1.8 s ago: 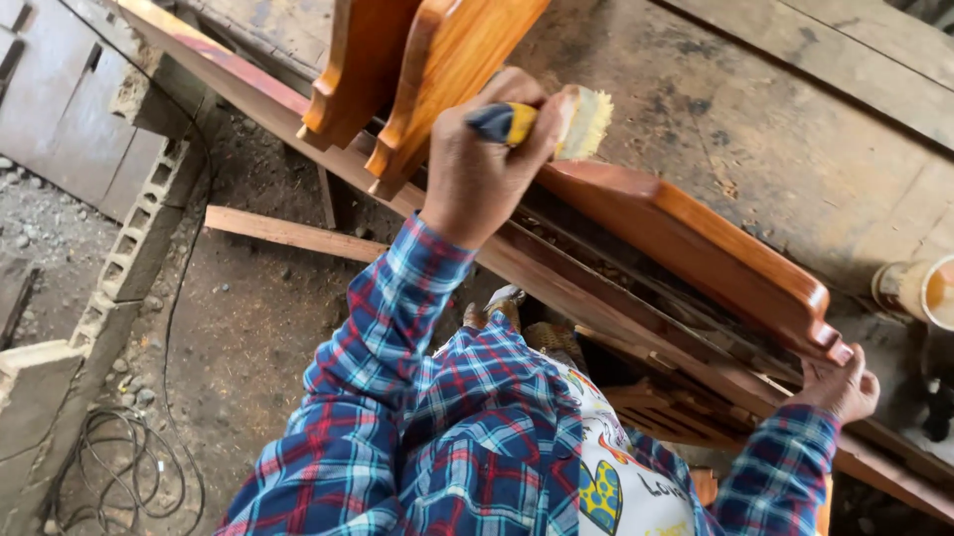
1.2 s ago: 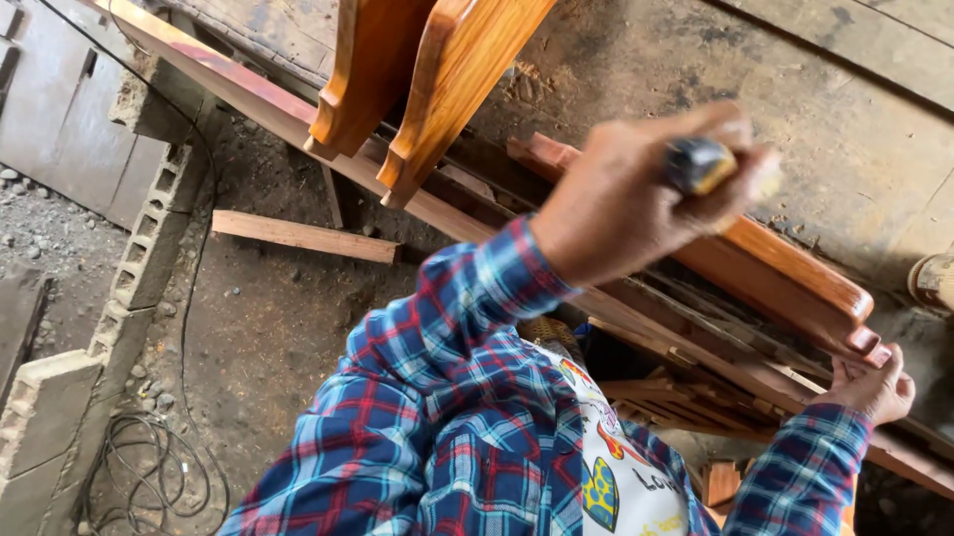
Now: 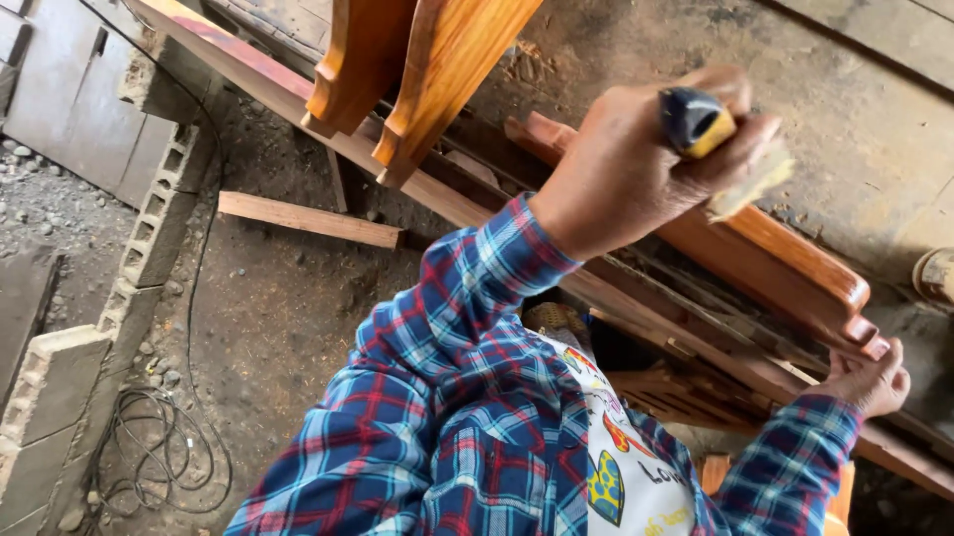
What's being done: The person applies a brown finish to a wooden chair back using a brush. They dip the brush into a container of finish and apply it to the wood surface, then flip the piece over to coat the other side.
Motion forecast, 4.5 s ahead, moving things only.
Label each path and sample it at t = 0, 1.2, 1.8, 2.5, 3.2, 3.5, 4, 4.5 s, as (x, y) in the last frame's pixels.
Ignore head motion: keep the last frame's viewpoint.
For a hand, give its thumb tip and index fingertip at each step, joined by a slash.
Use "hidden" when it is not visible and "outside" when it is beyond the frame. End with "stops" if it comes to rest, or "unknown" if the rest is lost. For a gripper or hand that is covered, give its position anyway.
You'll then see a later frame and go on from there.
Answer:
paintbrush with yellow and black handle: (723, 149) (617, 142) (533, 98) (610, 117) (544, 111) (518, 96) (482, 105) (545, 194)
reddish-brown wooden chair back: (715, 250) (714, 253) (711, 246) (714, 247) (709, 245) stops
left hand: (756, 133)/(725, 149) (633, 122)/(631, 128) (549, 73)/(530, 102) (628, 88)/(608, 109) (568, 89)/(536, 116) (539, 72)/(514, 102) (489, 83)/(490, 91) (528, 193)/(532, 199)

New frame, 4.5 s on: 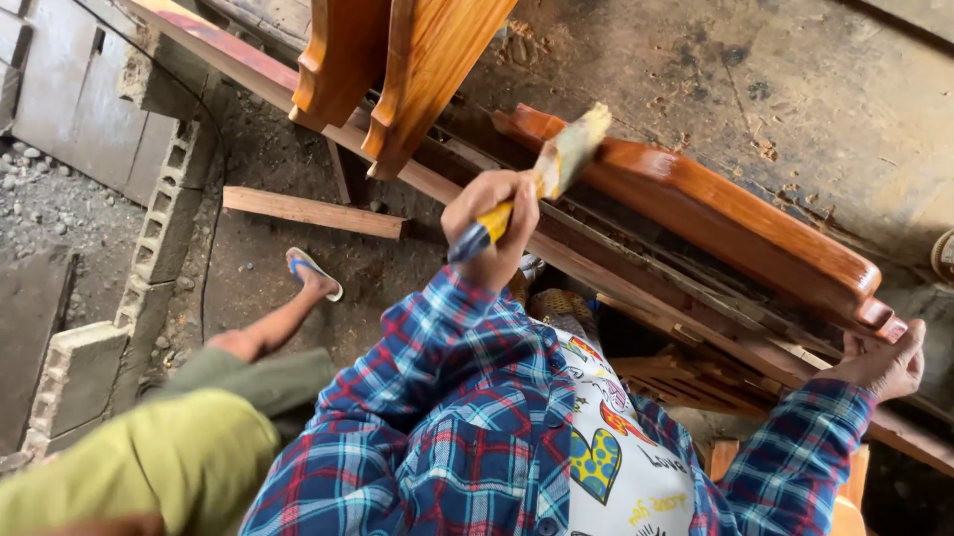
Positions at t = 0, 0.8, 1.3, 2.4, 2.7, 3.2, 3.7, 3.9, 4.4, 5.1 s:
paintbrush with yellow and black handle: (534, 182) (498, 201) (681, 244) outside outside outside outside outside (774, 225) (555, 128)
reddish-brown wooden chair back: (711, 223) (709, 217) (724, 221) (664, 194) (647, 186) (667, 199) (655, 191) (696, 214) (693, 212) (712, 214)
left hand: (515, 182)/(520, 187) (505, 189)/(509, 199) (712, 217)/(668, 245) outside outside outside outside outside (808, 193)/(771, 216) (557, 90)/(543, 119)
right hand: (913, 318)/(897, 332) (914, 313)/(901, 323) (905, 309)/(890, 326) (879, 299)/(858, 317) (852, 290)/(847, 303) (849, 291)/(844, 301) (861, 291)/(852, 303) (878, 298)/(860, 319) (879, 297)/(870, 314) (900, 310)/(897, 330)

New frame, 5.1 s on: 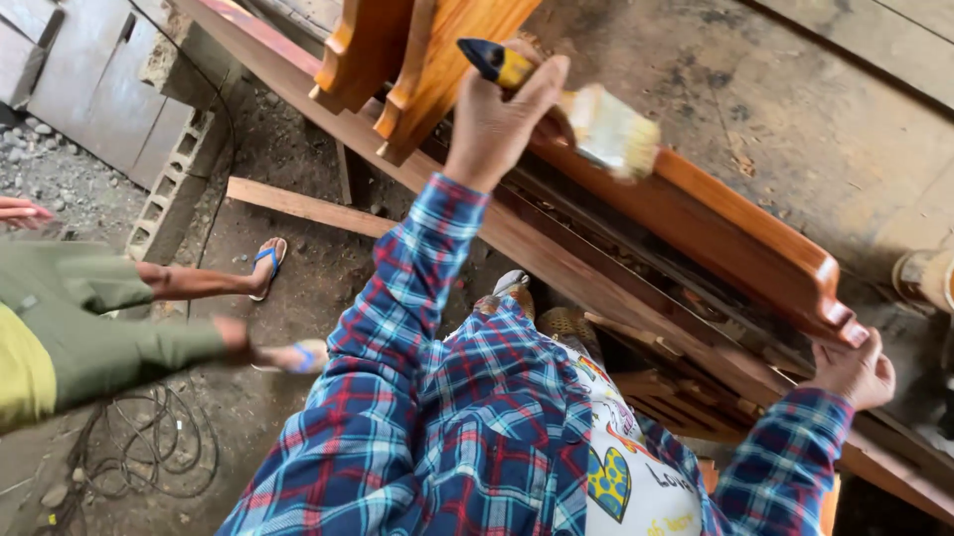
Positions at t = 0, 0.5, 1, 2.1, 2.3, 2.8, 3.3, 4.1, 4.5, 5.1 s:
paintbrush with yellow and black handle: (559, 104) (554, 102) (493, 79) (589, 88) (509, 83) (586, 119) (880, 275) outside outside outside
reddish-brown wooden chair back: (698, 231) (720, 251) (704, 248) (703, 245) (690, 236) (681, 242) (643, 203) (647, 200) (659, 206) (643, 207)
left hand: (563, 70)/(549, 96) (573, 80)/(552, 106) (519, 64)/(487, 87) (590, 52)/(583, 67) (517, 56)/(508, 76) (615, 94)/(585, 118) (917, 270)/(885, 270) outside outside outside
right hand: (867, 328)/(864, 348) (871, 332)/(868, 353) (873, 333)/(867, 350) (863, 333)/(859, 358) (860, 331)/(853, 355) (860, 336)/(850, 361) (850, 331)/(838, 358) (839, 317)/(827, 341) (836, 318)/(822, 343) (819, 316)/(811, 334)

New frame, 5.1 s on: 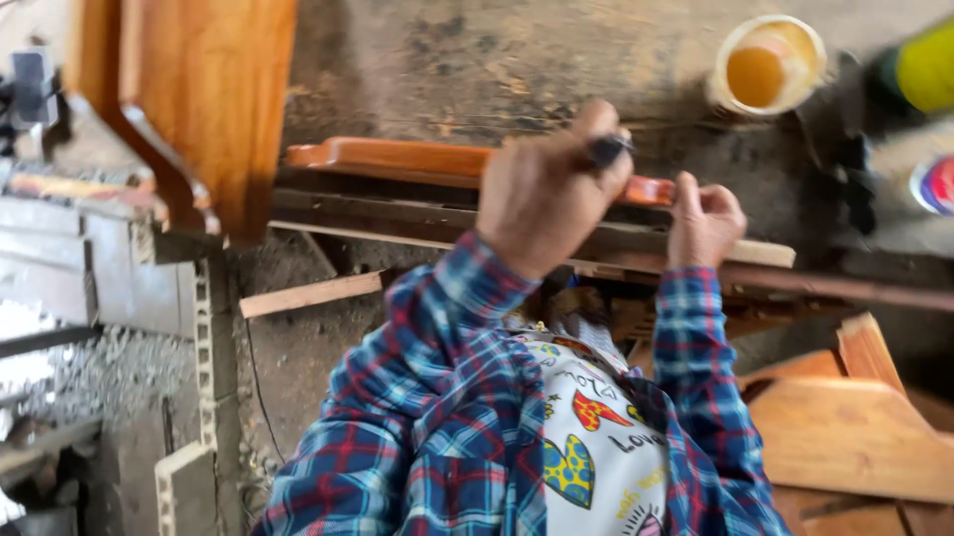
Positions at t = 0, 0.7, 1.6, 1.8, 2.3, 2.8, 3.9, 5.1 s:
paintbrush with yellow and black handle: (608, 150) (282, 238) (307, 202) (306, 204) (304, 220) (309, 235) (311, 277) (322, 234)
reddish-brown wooden chair back: (470, 167) (512, 163) (487, 178) (491, 191) (491, 212) (489, 223) (481, 222) (502, 230)
left hand: (626, 144)/(601, 149) (270, 188)/(283, 223) (295, 155)/(308, 167) (295, 159)/(305, 173) (295, 174)/(311, 192) (302, 182)/(310, 196) (300, 242)/(317, 248) (312, 186)/(324, 197)
right hand: (685, 176)/(688, 197) (710, 176)/(704, 200) (701, 197)/(698, 208) (706, 206)/(708, 222) (719, 219)/(721, 235) (718, 213)/(712, 232) (687, 140)/(678, 139) (730, 223)/(730, 195)

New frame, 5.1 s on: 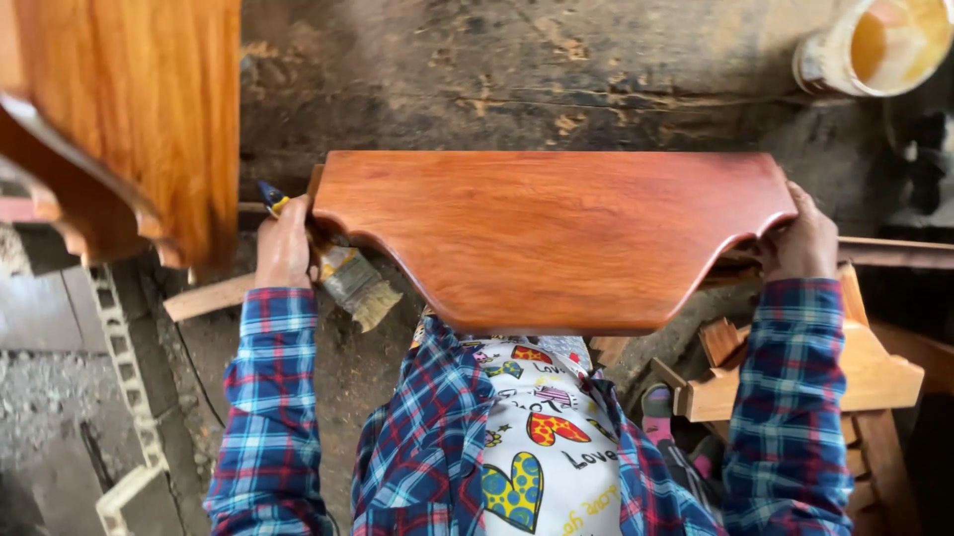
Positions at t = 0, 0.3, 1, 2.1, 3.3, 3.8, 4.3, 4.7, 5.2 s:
paintbrush with yellow and black handle: (329, 258) (328, 242) (328, 204) (334, 189) (694, 160) (874, 100) (864, 115) (876, 180) (813, 142)
reddish-brown wooden chair back: (552, 234) (550, 228) (563, 214) (574, 207) (557, 204) (503, 171) (527, 164) (575, 246) (571, 180)
black-handled knife: hidden hidden hidden hidden (921, 138) hidden hidden hidden (723, 144)
left hand: (309, 199)/(323, 209) (314, 173)/(325, 184) (324, 146)/(320, 182) (339, 130)/(324, 167) (691, 167)/(653, 178) (908, 175)/(885, 187) (876, 175)/(849, 178) (899, 257)/(881, 269) (813, 221)/(801, 220)
right hand: (785, 210)/(781, 179) (785, 198)/(778, 204) (793, 197)/(782, 222) (796, 202)/(784, 214) (761, 206)/(750, 233) (772, 224)/(760, 226) (781, 260)/(761, 266) (759, 242)/(733, 255) (766, 233)/(731, 256)

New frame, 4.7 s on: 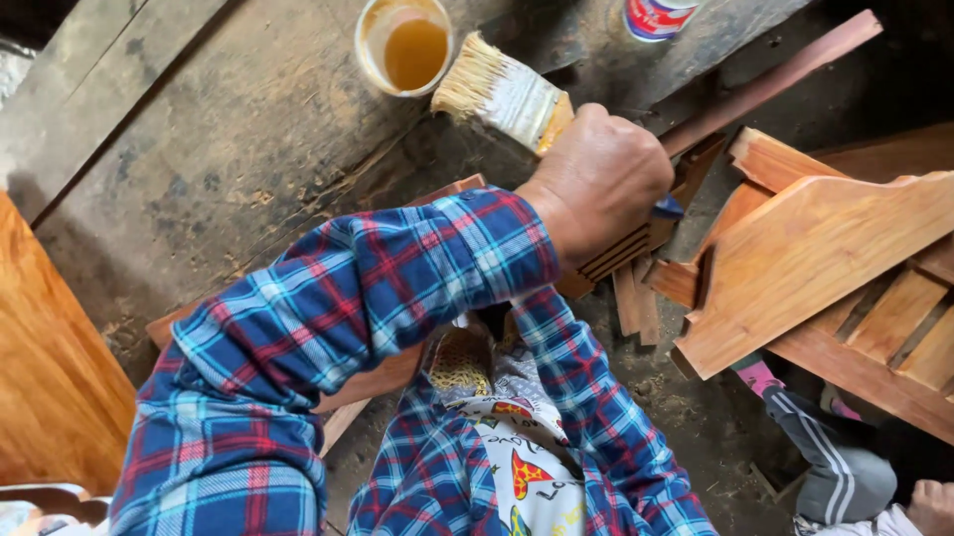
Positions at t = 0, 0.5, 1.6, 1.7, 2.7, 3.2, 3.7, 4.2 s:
paintbrush with yellow and black handle: (549, 122) (502, 118) (505, 154) (526, 160) (473, 137) (260, 358) (301, 468) (351, 280)
reddish-brown wooden chair back: (365, 335) (274, 313) (308, 308) (308, 305) (301, 307) (349, 283) (356, 288) (340, 292)
black-handled knife: hidden (468, 155) (427, 176) (427, 176) (427, 176) (427, 176) hidden hidden
left hand: (631, 168)/(630, 186) (563, 174)/(561, 177) (588, 186)/(579, 193) (608, 186)/(597, 202) (566, 189)/(552, 168) (349, 316)/(351, 304) (358, 418)/(352, 437) (446, 264)/(386, 194)
right hand: (540, 220)/(545, 237) (503, 225)/(522, 249) (498, 211)/(515, 239) (497, 212)/(514, 239) (509, 215)/(522, 239) (500, 173)/(528, 207) (499, 155)/(525, 174) (492, 160)/(516, 173)

